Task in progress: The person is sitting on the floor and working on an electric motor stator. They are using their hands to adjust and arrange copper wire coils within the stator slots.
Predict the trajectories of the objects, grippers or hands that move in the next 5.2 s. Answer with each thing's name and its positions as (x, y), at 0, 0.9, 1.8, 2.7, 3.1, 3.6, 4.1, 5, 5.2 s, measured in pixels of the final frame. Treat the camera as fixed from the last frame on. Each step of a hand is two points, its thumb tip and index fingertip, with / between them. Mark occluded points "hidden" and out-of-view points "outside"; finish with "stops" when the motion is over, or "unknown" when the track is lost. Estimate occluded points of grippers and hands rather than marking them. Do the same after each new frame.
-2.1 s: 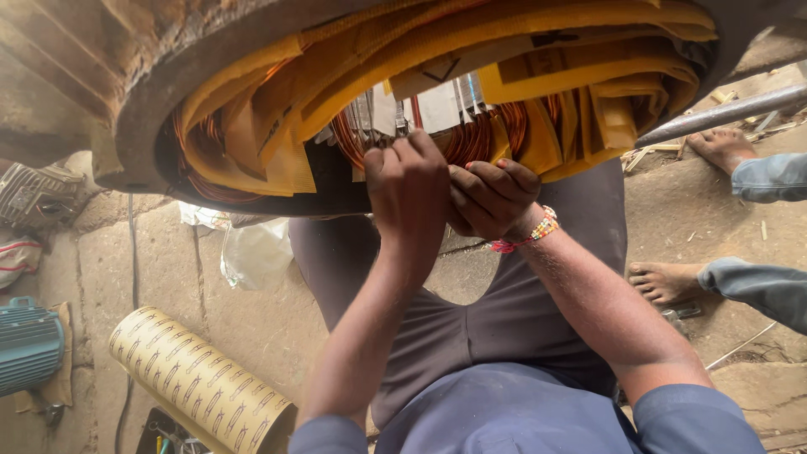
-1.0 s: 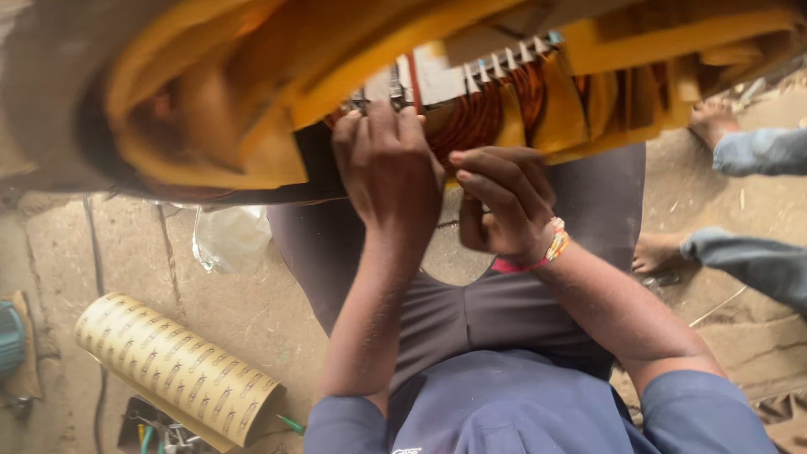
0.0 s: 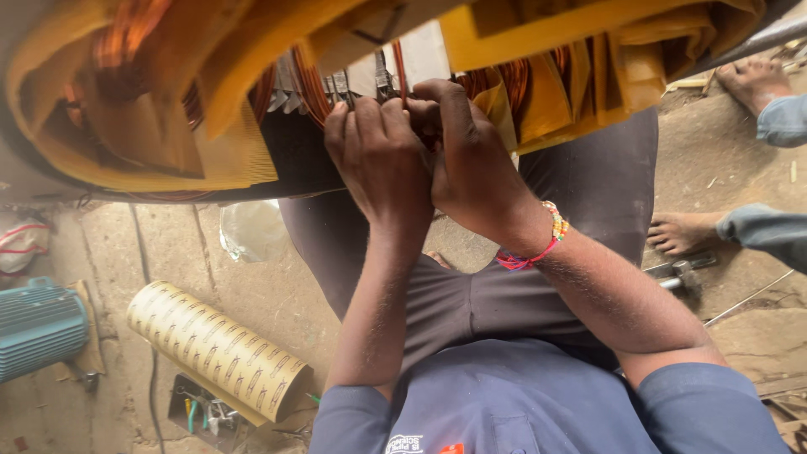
copper wire coil: (391, 103) (383, 99) (384, 97) (385, 99) (395, 111) (389, 102) (408, 123) (401, 103) (401, 102)
left hand: (403, 110)/(394, 107) (397, 101)/(386, 107) (396, 115)/(381, 107) (401, 124)/(375, 101) (397, 133)/(383, 108) (408, 133)/(389, 104) (401, 117)/(391, 113) (403, 120)/(389, 96) (408, 123)/(393, 95)
right hand: (438, 139)/(422, 93) (430, 126)/(434, 71) (427, 125)/(447, 57) (431, 120)/(467, 44) (432, 117)/(461, 56) (417, 142)/(424, 79) (432, 138)/(428, 85) (435, 126)/(448, 83) (435, 127)/(445, 80)

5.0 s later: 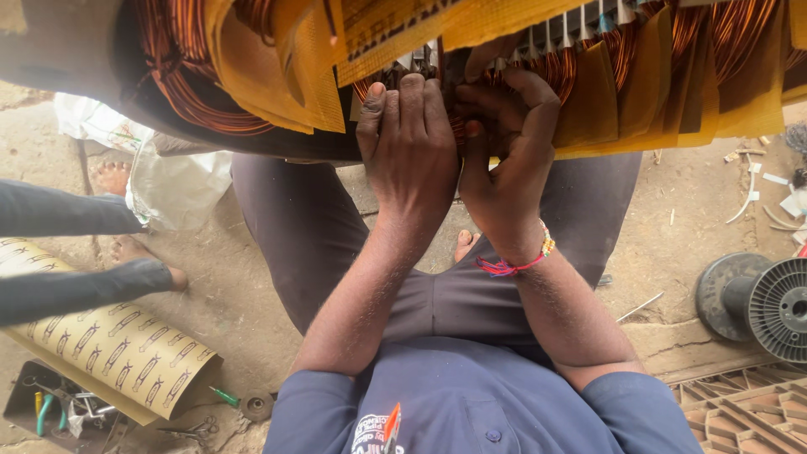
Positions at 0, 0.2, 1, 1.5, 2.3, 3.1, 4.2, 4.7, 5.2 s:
copper wire coil: (441, 91) (442, 90) (443, 75) (427, 81) (420, 84) (429, 80) stops
left hand: (434, 108)/(425, 79) (438, 113)/(430, 79) (442, 136)/(442, 97) (439, 133)/(436, 95) (437, 128)/(435, 94) (440, 126)/(439, 92) stops
right hand: (475, 123)/(508, 82) (475, 124)/(506, 78) (447, 150)/(454, 100) (447, 146)/(446, 92) (451, 147)/(446, 100) (454, 142)/(456, 93) stops

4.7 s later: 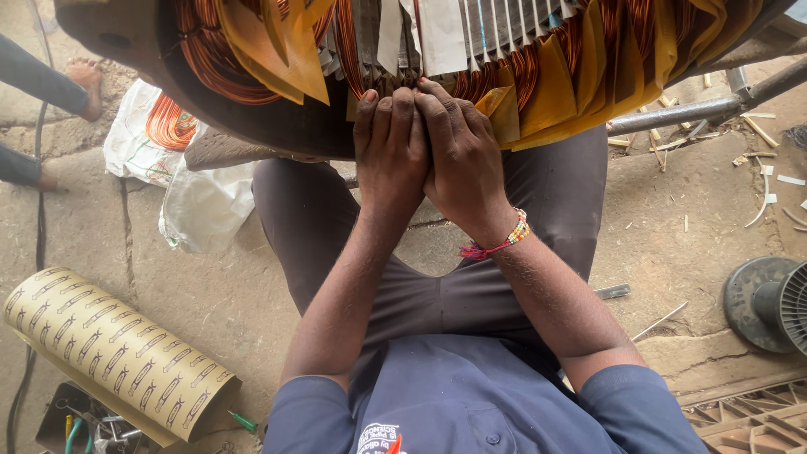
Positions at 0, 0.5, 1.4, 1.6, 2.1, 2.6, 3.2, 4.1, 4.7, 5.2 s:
copper wire coil: (401, 82) (398, 81) (399, 82) (399, 82) (399, 81) (399, 82) (399, 81) (406, 78) (421, 85) (422, 87)
right hand: (425, 133)/(420, 91) (426, 132)/(419, 91) (426, 129)/(417, 92) (425, 129)/(418, 92) (425, 129)/(418, 92) (426, 128)/(419, 93) (425, 127)/(420, 90) (425, 127)/(427, 89) (449, 136)/(449, 98) (447, 131)/(454, 101)

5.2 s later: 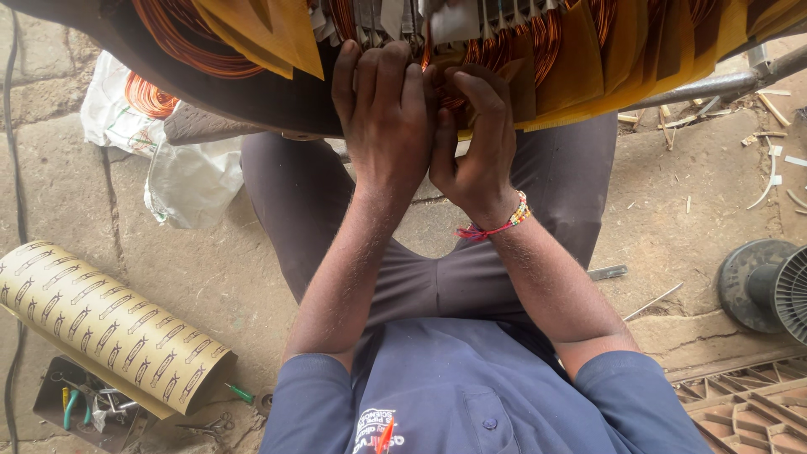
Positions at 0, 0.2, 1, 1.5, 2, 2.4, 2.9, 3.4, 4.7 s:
copper wire coil: (425, 58) (424, 58) (428, 63) (427, 59) (424, 58) (428, 74) (427, 66) (430, 66) (431, 73)
left hand: (422, 87)/(412, 65) (423, 80)/(411, 60) (423, 70)/(400, 43) (421, 68)/(411, 65) (419, 81)/(421, 69) (416, 87)/(414, 75) (422, 93)/(422, 75) (424, 95)/(420, 77) (430, 81)/(422, 73)
right hand: (451, 108)/(460, 75) (451, 111)/(460, 76) (452, 112)/(461, 77) (455, 107)/(464, 66) (455, 125)/(443, 72) (461, 112)/(465, 73) (444, 116)/(438, 66) (451, 110)/(460, 71) (452, 108)/(456, 73)

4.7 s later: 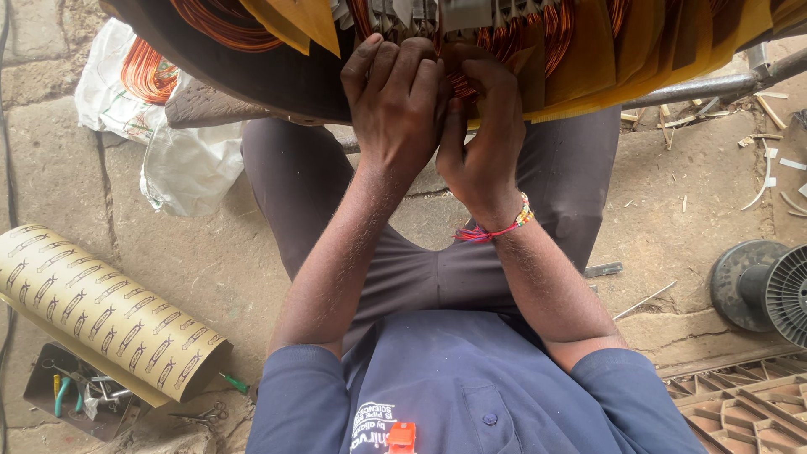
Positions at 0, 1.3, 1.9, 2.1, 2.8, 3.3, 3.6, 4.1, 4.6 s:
copper wire coil: (441, 66) (421, 39) (420, 73) (425, 69) (430, 78) (431, 80) (427, 60) (459, 66) (462, 74)
left hand: (440, 74)/(432, 66) (427, 87)/(432, 66) outside outside outside outside (439, 2)/outside outside outside
right hand: (461, 102)/(467, 65) (446, 110)/(441, 55) (449, 107)/(440, 55) (448, 107)/(442, 55) (446, 116)/(444, 59) (448, 113)/(446, 55) (447, 107)/(448, 47) (450, 116)/(450, 70) (451, 124)/(450, 70)

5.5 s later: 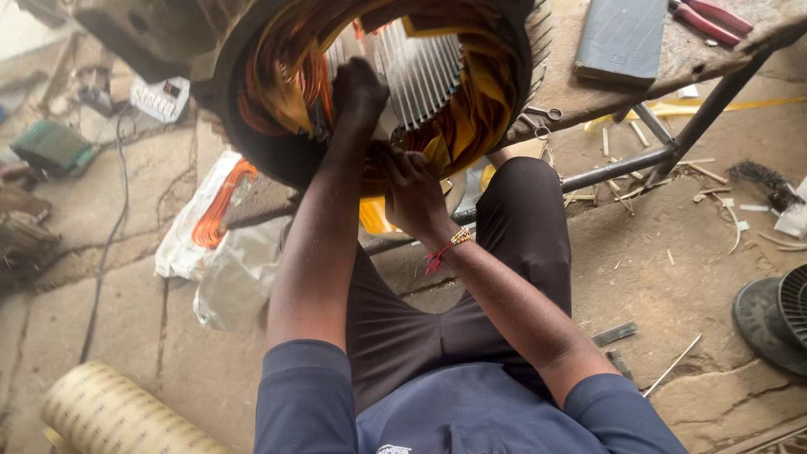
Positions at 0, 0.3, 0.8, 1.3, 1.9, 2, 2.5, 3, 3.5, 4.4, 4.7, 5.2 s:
copper wire coil: (376, 156) (380, 161) (329, 152) (335, 144) (337, 132) (329, 133) (348, 145) (343, 144) (337, 141) stops
left hand: (379, 81)/(368, 79) (389, 94)/(368, 74) (334, 171)/(316, 156) (339, 153)/(323, 142) (326, 135)/(345, 134) (328, 131)/(348, 138) (328, 132)/(356, 141) (329, 137)/(350, 126) stops
right hand: (391, 182)/(377, 146) (378, 182)/(368, 167) (359, 175)/(356, 146) (365, 173)/(359, 145) (362, 179)/(365, 138) (359, 187)/(361, 142) (364, 189)/(364, 150) (367, 185)/(361, 151) (373, 187)/(364, 154) stops

